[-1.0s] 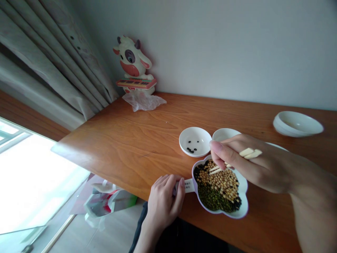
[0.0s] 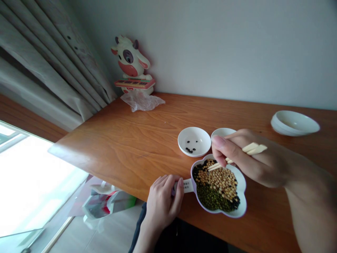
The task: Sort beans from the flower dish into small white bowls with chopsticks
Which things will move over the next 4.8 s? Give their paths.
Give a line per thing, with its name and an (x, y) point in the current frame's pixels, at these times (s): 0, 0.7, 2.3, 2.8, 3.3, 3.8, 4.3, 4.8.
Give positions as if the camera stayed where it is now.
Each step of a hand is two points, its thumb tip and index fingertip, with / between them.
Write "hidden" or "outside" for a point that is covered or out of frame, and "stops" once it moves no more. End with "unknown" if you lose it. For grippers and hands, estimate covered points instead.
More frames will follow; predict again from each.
pair of light wooden chopsticks: (232, 159) (245, 169) (235, 163) (243, 165) (243, 167) stops
right hand: (213, 143)/(228, 166) (228, 162)/(243, 179) (214, 157)/(244, 173) (224, 156)/(242, 175) (224, 160)/(247, 174) (225, 159)/(243, 176) (222, 153)/(241, 174) (223, 158)/(244, 176)

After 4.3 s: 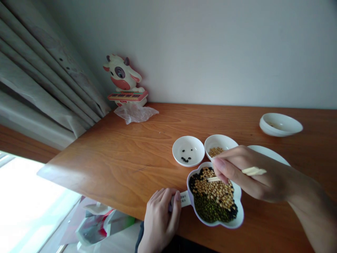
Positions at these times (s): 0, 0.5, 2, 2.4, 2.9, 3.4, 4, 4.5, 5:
pair of light wooden chopsticks: (232, 176) (232, 178) (235, 176) (240, 172) (264, 186) (255, 182) (251, 183) (247, 184) (247, 185)
right hand: (212, 164)/(232, 184) (213, 170)/(235, 185) (220, 166)/(233, 184) (220, 161)/(238, 180) (253, 171)/(264, 196) (259, 174)/(258, 194) (244, 173)/(249, 194) (242, 174)/(245, 194) (239, 180)/(243, 194)

